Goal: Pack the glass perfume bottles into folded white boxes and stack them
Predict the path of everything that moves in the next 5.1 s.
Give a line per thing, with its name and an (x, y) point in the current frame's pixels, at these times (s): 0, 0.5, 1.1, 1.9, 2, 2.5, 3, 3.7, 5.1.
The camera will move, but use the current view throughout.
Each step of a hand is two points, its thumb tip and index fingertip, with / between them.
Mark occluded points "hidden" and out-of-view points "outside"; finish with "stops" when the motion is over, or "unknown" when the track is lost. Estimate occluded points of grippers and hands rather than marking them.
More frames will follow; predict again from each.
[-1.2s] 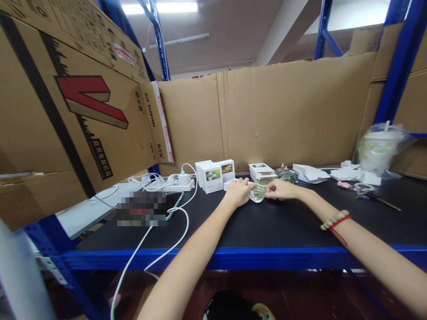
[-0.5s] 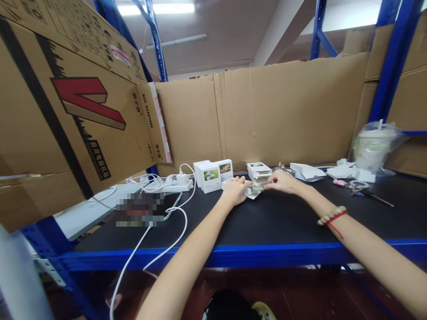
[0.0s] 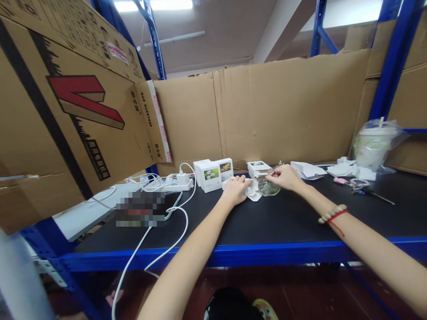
open white folded box: (239, 188) (239, 187) (228, 186) (223, 189) stops
left hand: (244, 190)/(250, 183) (250, 196)/(249, 183) (254, 188)/(246, 193) (256, 188)/(247, 194) (253, 186)/(246, 192) (251, 185)/(245, 191) (261, 193)/(253, 199) stops
right hand: (266, 176)/(276, 183) (268, 175)/(276, 181) (268, 176)/(269, 178) (264, 176)/(259, 175) (263, 176)/(259, 176) (265, 175)/(266, 179) (268, 169)/(272, 177) (261, 176)/(269, 181) (256, 173)/(264, 177)

